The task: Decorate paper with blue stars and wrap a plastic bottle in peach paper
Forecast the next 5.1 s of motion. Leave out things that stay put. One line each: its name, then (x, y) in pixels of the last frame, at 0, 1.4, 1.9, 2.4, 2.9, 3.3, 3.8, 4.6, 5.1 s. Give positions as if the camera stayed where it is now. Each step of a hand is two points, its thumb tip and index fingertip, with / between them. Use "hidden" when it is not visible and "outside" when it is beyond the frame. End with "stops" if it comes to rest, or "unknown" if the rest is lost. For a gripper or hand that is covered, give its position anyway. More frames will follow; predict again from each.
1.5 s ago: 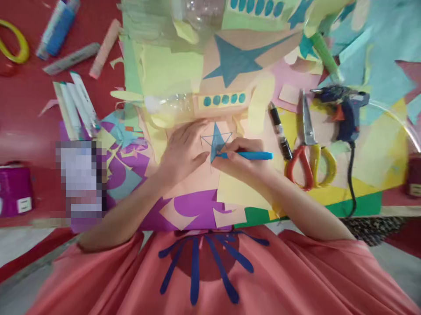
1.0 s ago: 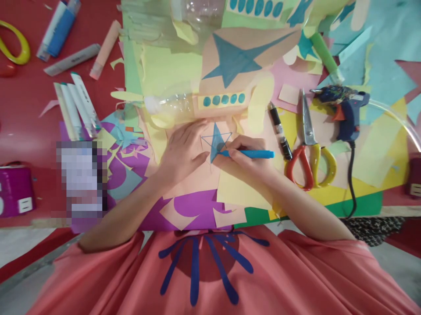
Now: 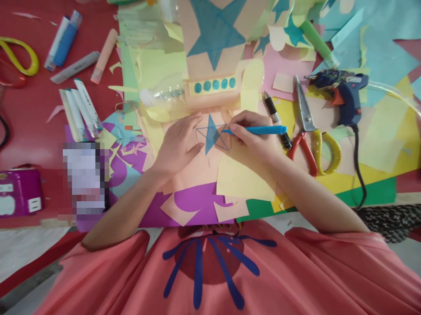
blue marker: (257, 130) (249, 133) (246, 135) (245, 135) (246, 133) (248, 131) stops
right hand: (226, 127)/(232, 132) (221, 134)/(233, 142) (221, 136)/(232, 143) (222, 136)/(231, 143) (224, 134)/(232, 141) (225, 131)/(234, 140) stops

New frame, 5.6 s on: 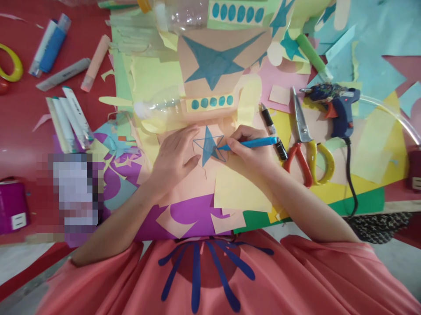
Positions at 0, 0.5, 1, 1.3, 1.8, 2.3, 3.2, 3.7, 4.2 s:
right hand: (223, 141)/(234, 150) (228, 148)/(238, 155) (223, 140)/(236, 150) (225, 144)/(236, 152) (228, 142)/(238, 150) (226, 146)/(238, 153) (226, 145)/(238, 154) (227, 142)/(238, 151) (230, 147)/(242, 154)

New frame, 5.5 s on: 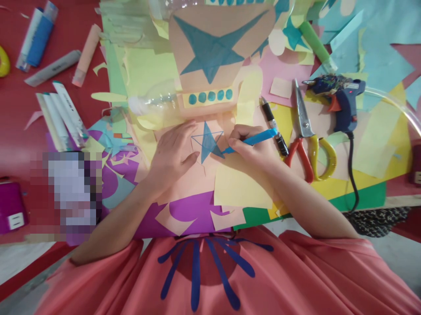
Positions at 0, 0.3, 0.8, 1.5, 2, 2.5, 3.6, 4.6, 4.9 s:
blue marker: (250, 142) (254, 140) (227, 144) (219, 145) (220, 144) (221, 144) (223, 145) stops
right hand: (229, 144)/(242, 150) (229, 138)/(239, 150) (210, 143)/(209, 141) (204, 146)/(205, 147) (205, 145)/(206, 146) (205, 145)/(208, 147) (207, 145)/(210, 148) (211, 145)/(212, 146) (211, 145)/(212, 146)

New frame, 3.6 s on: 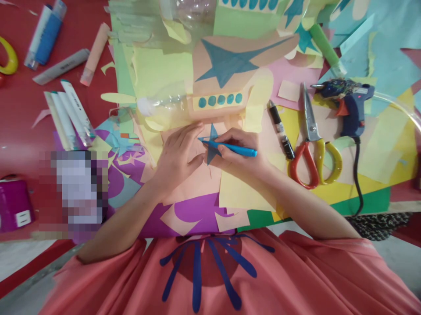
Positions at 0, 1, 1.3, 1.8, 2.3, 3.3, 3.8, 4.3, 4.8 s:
right hand: (214, 146)/(216, 150) (218, 147)/(218, 148) (218, 147)/(219, 148) (220, 146)/(221, 146) (221, 149)/(222, 151) stops

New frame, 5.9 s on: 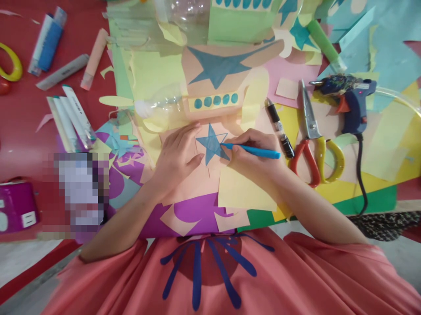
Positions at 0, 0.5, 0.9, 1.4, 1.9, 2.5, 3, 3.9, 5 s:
blue marker: (251, 151) (257, 144) (255, 144) (250, 149) (251, 148) (253, 145) (249, 149) (249, 146) (246, 148)
right hand: (230, 149)/(232, 149) (238, 141)/(242, 147) (238, 141)/(242, 147) (231, 148)/(232, 150) (230, 145)/(233, 149) (235, 142)/(237, 146) (229, 148)/(231, 149) (232, 144)/(233, 146) (230, 147)/(231, 148)

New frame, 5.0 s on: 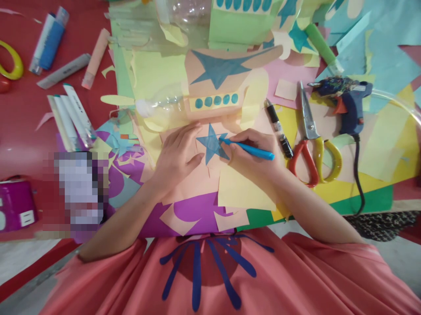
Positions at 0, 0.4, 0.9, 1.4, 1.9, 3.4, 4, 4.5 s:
blue marker: (246, 148) (248, 146) (246, 147) (247, 146) (245, 147) (243, 146) (295, 136) (273, 94)
plastic bottle airplane with peach paper and star wings: (202, 103) (202, 103) (202, 103) (202, 103) (202, 103) (202, 103) (202, 103) (200, 94)
left hand: (200, 153)/(204, 128) (200, 153)/(204, 128) (199, 153)/(204, 129) (200, 153)/(204, 128) (199, 153)/(203, 128) (199, 153)/(205, 129) (199, 151)/(200, 128) (188, 146)/(194, 126)
right hand: (230, 146)/(231, 147) (231, 144)/(233, 146) (230, 146)/(231, 147) (230, 144)/(231, 145) (228, 147)/(229, 146) (226, 147)/(226, 144) (281, 137)/(266, 127) (242, 120)/(243, 107)

